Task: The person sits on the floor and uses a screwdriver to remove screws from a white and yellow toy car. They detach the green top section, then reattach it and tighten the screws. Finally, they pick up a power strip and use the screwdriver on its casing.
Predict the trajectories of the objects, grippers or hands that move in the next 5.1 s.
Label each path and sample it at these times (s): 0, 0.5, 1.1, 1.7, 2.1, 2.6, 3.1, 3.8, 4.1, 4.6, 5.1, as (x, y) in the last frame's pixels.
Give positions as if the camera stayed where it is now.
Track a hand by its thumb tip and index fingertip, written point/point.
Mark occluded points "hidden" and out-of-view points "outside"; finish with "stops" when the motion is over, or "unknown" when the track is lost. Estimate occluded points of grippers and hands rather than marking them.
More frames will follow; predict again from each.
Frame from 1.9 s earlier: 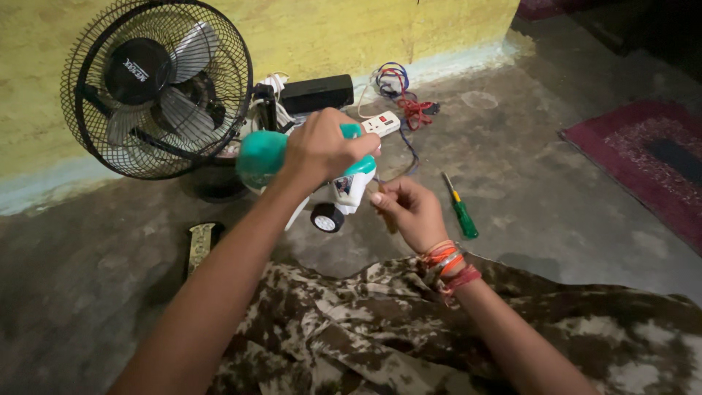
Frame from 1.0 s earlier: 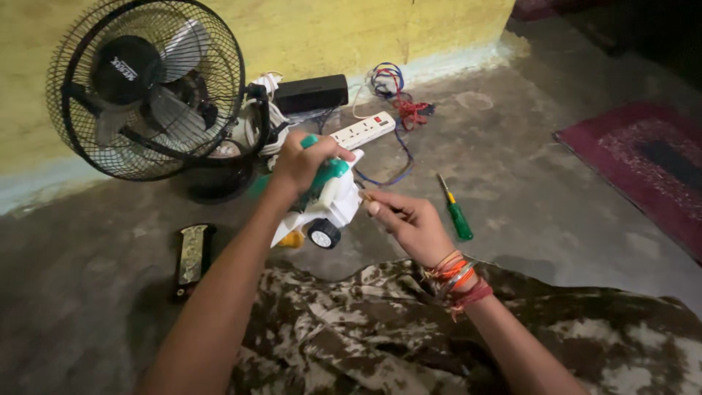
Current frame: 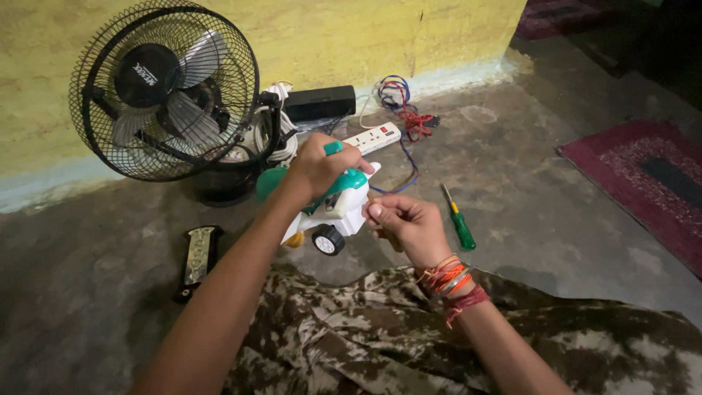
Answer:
white and green toy airplane: (329, 200) (332, 206) (327, 201) (319, 202) (322, 203) (322, 210) (326, 211) (332, 202) (335, 204) (343, 208) (344, 210)
yellow-handled screwdriver: (384, 225) (384, 226) (375, 211) (373, 209) (372, 207) (371, 215) (385, 213) (387, 203) stops
left hand: (356, 159)/(365, 166) (368, 168)/(370, 174) (355, 154)/(362, 163) (328, 146)/(346, 161) (327, 146)/(346, 158) (322, 155)/(340, 165) (324, 153)/(345, 166) (325, 145)/(346, 161) (326, 148)/(352, 158) (339, 146)/(344, 158) (331, 142)/(341, 163)
right hand: (376, 209)/(369, 209) (365, 216)/(384, 219) (377, 210)/(362, 201) (380, 215)/(374, 210) (381, 210)/(371, 212) (382, 220)/(369, 226) (382, 221)/(381, 198) (390, 208)/(384, 196) (388, 209)/(393, 186) (383, 214)/(384, 197) (383, 210)/(390, 192)

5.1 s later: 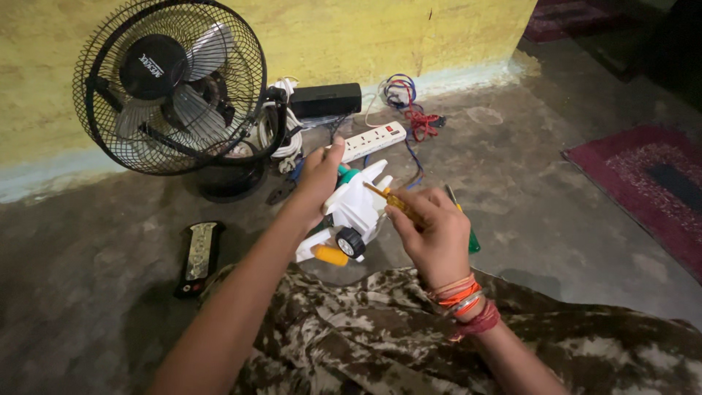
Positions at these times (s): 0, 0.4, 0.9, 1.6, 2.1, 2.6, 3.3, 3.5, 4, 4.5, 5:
white and green toy airplane: (351, 208) (349, 194) (372, 190) (394, 191) (400, 184) (407, 181) (424, 184) (424, 182) (409, 179) (385, 190) (372, 194)
yellow-handled screwdriver: (400, 206) (391, 199) (423, 202) (411, 213) (387, 219) (377, 225) (380, 229) (380, 228) (395, 219) (399, 191) (385, 193)
left hand: (340, 139)/(349, 160) (323, 107)/(332, 142) (321, 120)/(347, 142) (336, 137)/(353, 161) (317, 145)/(341, 164) (318, 148)/(363, 148) (326, 152)/(354, 162) (324, 149)/(354, 160) (327, 144)/(353, 161) (316, 130)/(340, 154) (310, 131)/(337, 155)
right hand: (392, 209)/(400, 191) (396, 207)/(390, 196) (408, 204)/(414, 181) (400, 218)/(398, 193) (377, 223)/(373, 197) (366, 229)/(361, 201) (367, 231)/(362, 202) (368, 230)/(363, 200) (373, 209)/(374, 191) (401, 182)/(399, 189) (391, 211)/(380, 183)

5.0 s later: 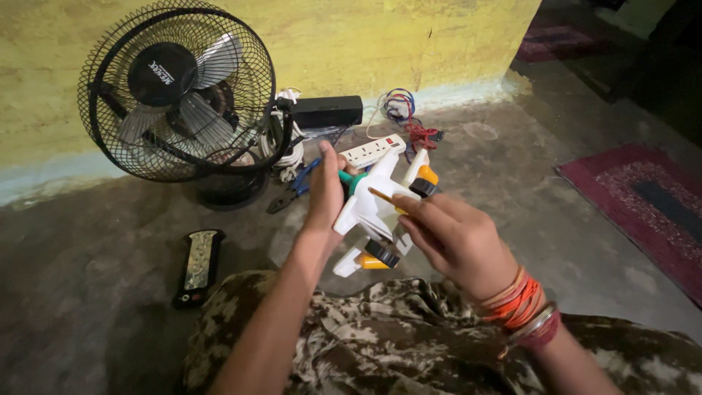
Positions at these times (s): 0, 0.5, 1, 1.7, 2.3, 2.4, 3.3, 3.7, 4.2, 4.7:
white and green toy airplane: (380, 206) (376, 209) (375, 208) (379, 207) (382, 207) (382, 207) (390, 193) (362, 171) (362, 173) (370, 171)
yellow-handled screwdriver: (400, 206) (410, 210) (417, 225) (423, 220) (418, 215) (414, 211) (415, 213) (412, 237) (415, 236) (406, 234)
left hand: (321, 143)/(345, 167) (328, 139)/(350, 166) (331, 134)/(356, 163) (341, 132)/(362, 161) (349, 133)/(368, 163) (348, 130)/(369, 163) (383, 124)/(385, 151) (432, 145)/(409, 150) (431, 148)/(408, 154) (442, 159)/(419, 155)
right hand: (405, 225)/(396, 197) (410, 226)/(410, 198) (422, 215)/(409, 238) (429, 207)/(405, 226) (427, 216)/(415, 226) (421, 222)/(419, 218) (415, 221)/(414, 219) (406, 220)/(402, 215) (404, 219)/(403, 212) (403, 221)/(411, 214)

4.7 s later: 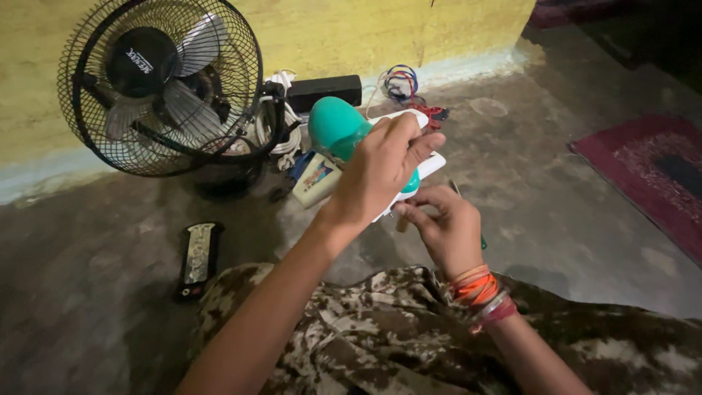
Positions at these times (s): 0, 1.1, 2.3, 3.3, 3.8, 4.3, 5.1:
white and green toy airplane: (360, 156) (349, 165) (386, 210) (342, 234) (346, 221) stops
yellow-handled screwdriver: (403, 222) (411, 228) hidden (425, 250) (443, 240) (462, 228) (462, 228)
left hand: (438, 141)/(413, 137) (427, 137)/(399, 144) (310, 159)/(327, 174) (293, 189)/(298, 190) (380, 256)/(389, 206) (375, 244)/(379, 202) (381, 245)/(385, 202)
right hand: (400, 208)/(408, 201) (396, 208)/(409, 208) (443, 242)/(438, 233) (419, 248)/(410, 240) (430, 235)/(425, 226) (394, 213)/(392, 206) (417, 228)/(415, 222)

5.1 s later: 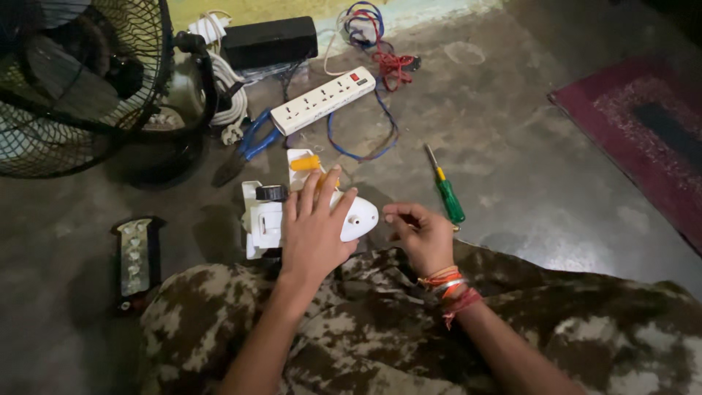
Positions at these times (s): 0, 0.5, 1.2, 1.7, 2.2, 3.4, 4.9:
white and green toy airplane: (309, 216) (304, 215) (305, 214) (299, 204) (301, 203) (300, 206) (295, 205)
yellow-handled screwdriver: (455, 228) (455, 228) (455, 228) (455, 228) (455, 228) (455, 228) (420, 172)
left hand: (348, 240)/(350, 191) (344, 232)/(344, 179) (345, 232)/(346, 177) (342, 226)/(337, 168) (345, 226)/(339, 169) (343, 225)/(341, 173) (336, 225)/(333, 175)
right hand: (389, 217)/(386, 209) (377, 217)/(378, 210) (389, 202)/(386, 198) (369, 224)/(373, 216) (383, 195)/(389, 188) (391, 205)/(387, 192) (416, 182)/(415, 167)

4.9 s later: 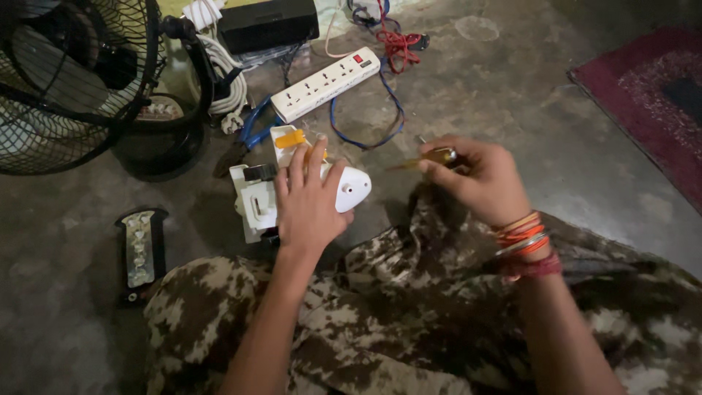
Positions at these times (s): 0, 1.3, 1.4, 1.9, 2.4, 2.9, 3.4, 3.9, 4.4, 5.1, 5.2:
yellow-handled screwdriver: (432, 159) (409, 177) (408, 176) (385, 179) (389, 179) (388, 184) (383, 195) (376, 192) stops
right hand: (428, 169)/(426, 152) (400, 178)/(405, 167) (399, 178)/(404, 166) (381, 189)/(383, 169) (387, 184)/(394, 161) (386, 190)/(395, 178) (385, 206)/(371, 183) (380, 202)/(370, 179) (378, 198)/(375, 181) (377, 202)/(393, 177) (376, 198)/(381, 183)

